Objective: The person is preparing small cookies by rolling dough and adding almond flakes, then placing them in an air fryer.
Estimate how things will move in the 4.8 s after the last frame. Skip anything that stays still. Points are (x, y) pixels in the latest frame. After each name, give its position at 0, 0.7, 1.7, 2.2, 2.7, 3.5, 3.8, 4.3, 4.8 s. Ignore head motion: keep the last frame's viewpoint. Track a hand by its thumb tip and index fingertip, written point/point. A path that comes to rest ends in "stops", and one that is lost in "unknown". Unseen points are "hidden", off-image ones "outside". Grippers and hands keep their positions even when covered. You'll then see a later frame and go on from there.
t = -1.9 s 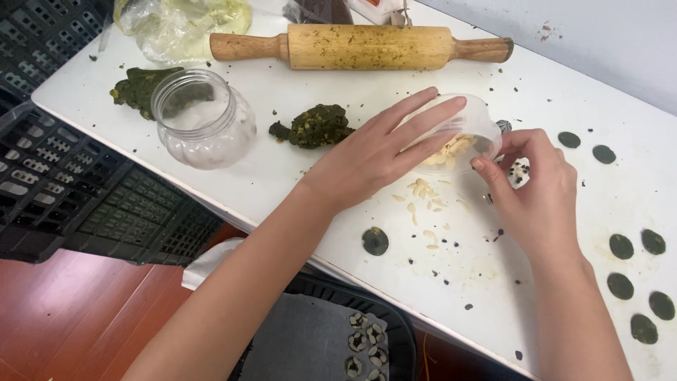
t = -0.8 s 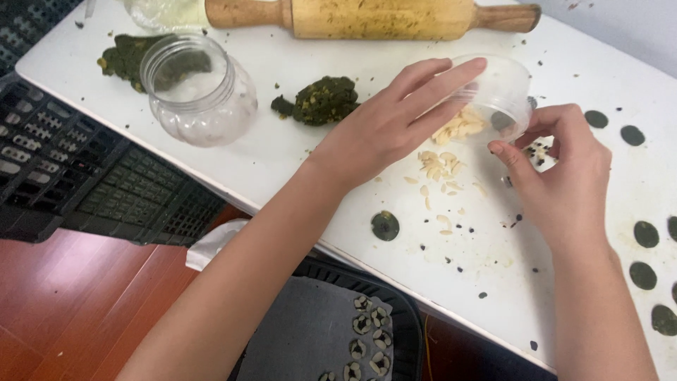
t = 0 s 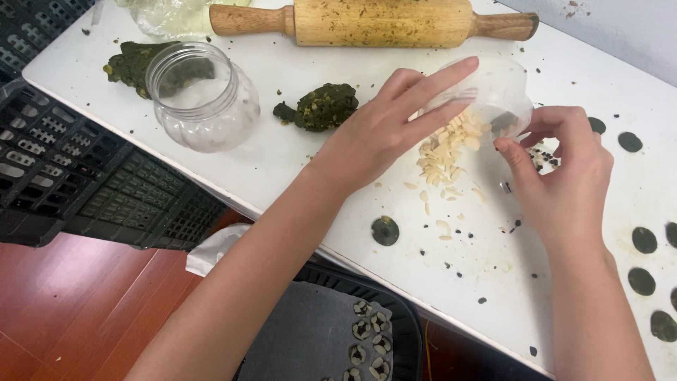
clear plastic cup of almond flakes: (484, 99) (425, 67) (422, 65) (421, 63) (421, 60) (425, 60) (424, 59) (420, 61) (426, 65)
left hand: (418, 123)/(460, 101) (434, 122)/(425, 57) (429, 110)/(442, 88) (434, 116)/(444, 89) (428, 111)/(437, 93) (429, 104)/(439, 92) (425, 107)/(436, 95) (422, 111)/(434, 98) (423, 107)/(431, 98)
right hand: (493, 143)/(533, 130) (458, 174)/(455, 146) (442, 203)/(442, 192) (407, 239)/(409, 227) (404, 236)/(406, 229) (409, 254)/(404, 236) (407, 258)/(408, 247) (424, 251)/(413, 238) (479, 178)/(480, 168)

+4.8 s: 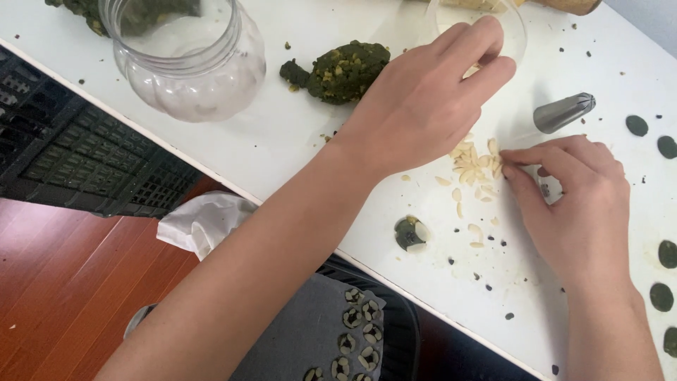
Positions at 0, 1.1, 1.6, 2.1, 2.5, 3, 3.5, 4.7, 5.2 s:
clear plastic cup of almond flakes: (473, 34) (468, 31) (470, 26) (466, 28) (470, 49) stops
left hand: (474, 86)/(492, 76) (476, 75)/(492, 64) (471, 79)/(491, 66) (466, 76)/(488, 62) (464, 89)/(492, 72) (394, 233)/(421, 229) (395, 236)/(413, 229) (467, 195)/(470, 176) (385, 252)/(405, 232)
right hand: (512, 177)/(515, 165) (442, 231)/(419, 225) (503, 168)/(496, 144) (478, 159)/(481, 149) (490, 170)/(496, 161) (488, 177)/(496, 164) (492, 177)/(493, 171) (482, 198)/(485, 185) (489, 183)/(485, 175)

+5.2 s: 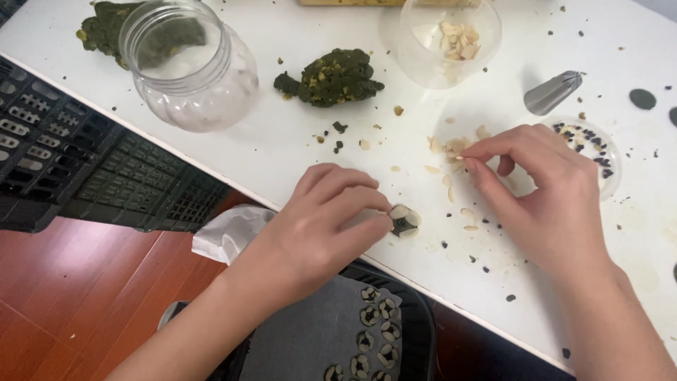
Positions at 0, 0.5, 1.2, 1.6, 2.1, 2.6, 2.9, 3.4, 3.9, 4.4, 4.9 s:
green dough disc with almond topping: (403, 220) (403, 220) (403, 220) (399, 218) (401, 218) (404, 211) (407, 216) (409, 215) (408, 216) (409, 217) (395, 262)
left hand: (369, 240)/(384, 219) (371, 252)/(383, 231) (407, 250)/(402, 188) (403, 242)/(401, 201) (401, 207)/(398, 201) (424, 231)/(399, 207) (412, 242)/(395, 205) (397, 217)/(392, 211) (386, 218)/(392, 211) (387, 219)/(396, 217) (391, 259)/(389, 255)
right hand: (475, 164)/(469, 156) (472, 164)/(468, 155) (477, 163)/(467, 139) (501, 166)/(472, 138) (493, 163)/(471, 144) (495, 160)/(476, 143) (493, 163)/(477, 148) (492, 165)/(476, 150) (487, 166)/(474, 152) (487, 165)/(472, 150) (486, 162)/(470, 158)

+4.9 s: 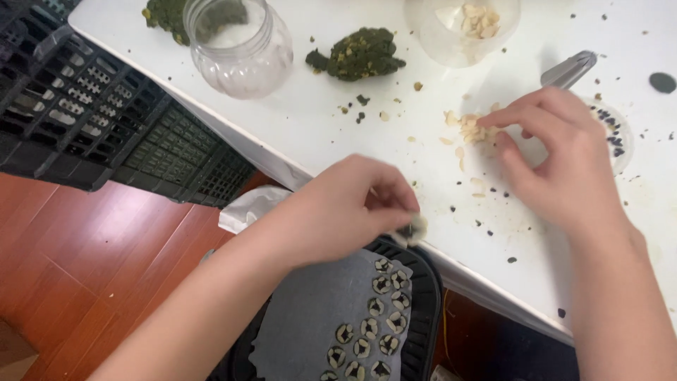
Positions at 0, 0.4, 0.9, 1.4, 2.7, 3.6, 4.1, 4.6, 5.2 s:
green dough disc with almond topping: (410, 228) (353, 317) (349, 306) (347, 313) hidden hidden hidden hidden hidden
plain green dough disc: outside outside outside outside outside outside (559, 222) (408, 184) (372, 170)
left hand: (407, 218)/(405, 216) (355, 314)/(354, 310) (349, 306)/(351, 302) (340, 308)/(351, 304) (339, 300)/(354, 300) (358, 303)/(373, 300) (375, 306)/(380, 308) (354, 286)/(368, 278) (329, 266)/(342, 245)
right hand: (505, 135)/(489, 132) (506, 137)/(489, 125) (510, 139)/(495, 129) (517, 146)/(497, 135) outside outside (560, 233)/(567, 216) (411, 190)/(407, 180) (386, 207)/(377, 175)

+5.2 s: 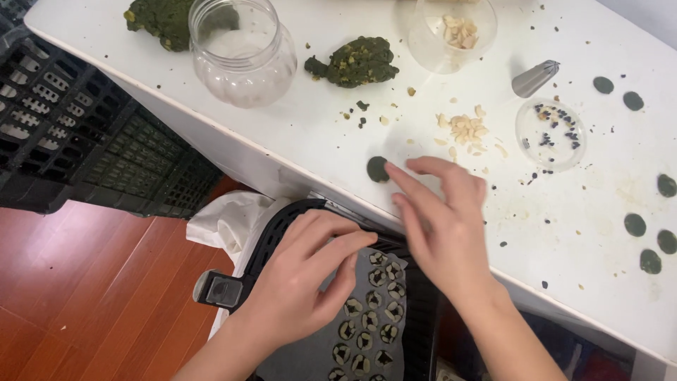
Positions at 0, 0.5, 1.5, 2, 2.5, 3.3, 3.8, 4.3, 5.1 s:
left hand: (354, 260)/(369, 238) (367, 303)/(384, 298) (346, 309)/(366, 305) (344, 339)/(369, 345) (336, 373)/(349, 376) (367, 301)/(389, 283) (365, 302)/(395, 288) (367, 329)/(387, 315) (359, 353)/(379, 342)
right hand: (398, 201)/(391, 171) (502, 191)/(496, 171) (509, 188)/(503, 174) (512, 186)/(504, 175) (513, 184)/(503, 179) (513, 187)/(502, 182) (517, 188)/(506, 183) (517, 190)/(506, 184) (518, 196)/(505, 187)

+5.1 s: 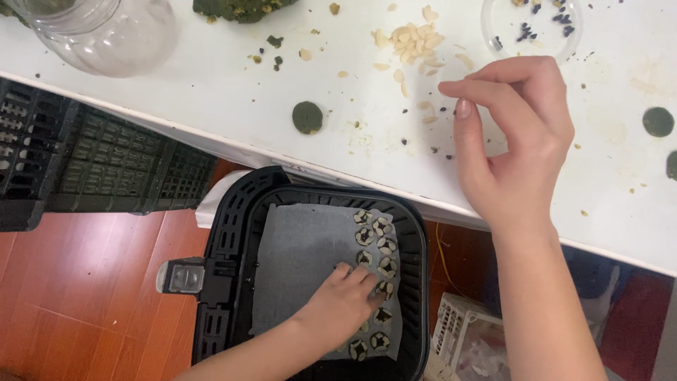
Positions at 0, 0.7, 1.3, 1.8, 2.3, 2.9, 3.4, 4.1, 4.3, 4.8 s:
plain green dough disc: (307, 117) (307, 117) (307, 117) (307, 117) (307, 117) (307, 117) (307, 126) (307, 138) (322, 137) (312, 151)
left hand: (361, 311)/(381, 297) (365, 348)/(377, 348) (313, 294)/(344, 286) (309, 330)/(326, 329) (310, 363)/(326, 356) (338, 266)/(344, 257) (394, 60)/(399, 28) (318, 156)/(295, 117) (332, 153)/(321, 115) (280, 152)/(265, 104)
right hand: (471, 108)/(450, 100) (470, 106)/(449, 101) (471, 106)/(448, 103) (473, 113)/(448, 103) (473, 116)/(449, 105) (462, 98)/(447, 90) (470, 93)/(456, 78) (490, 91)/(476, 63) (483, 94)/(468, 68) (422, 49)/(401, 18)

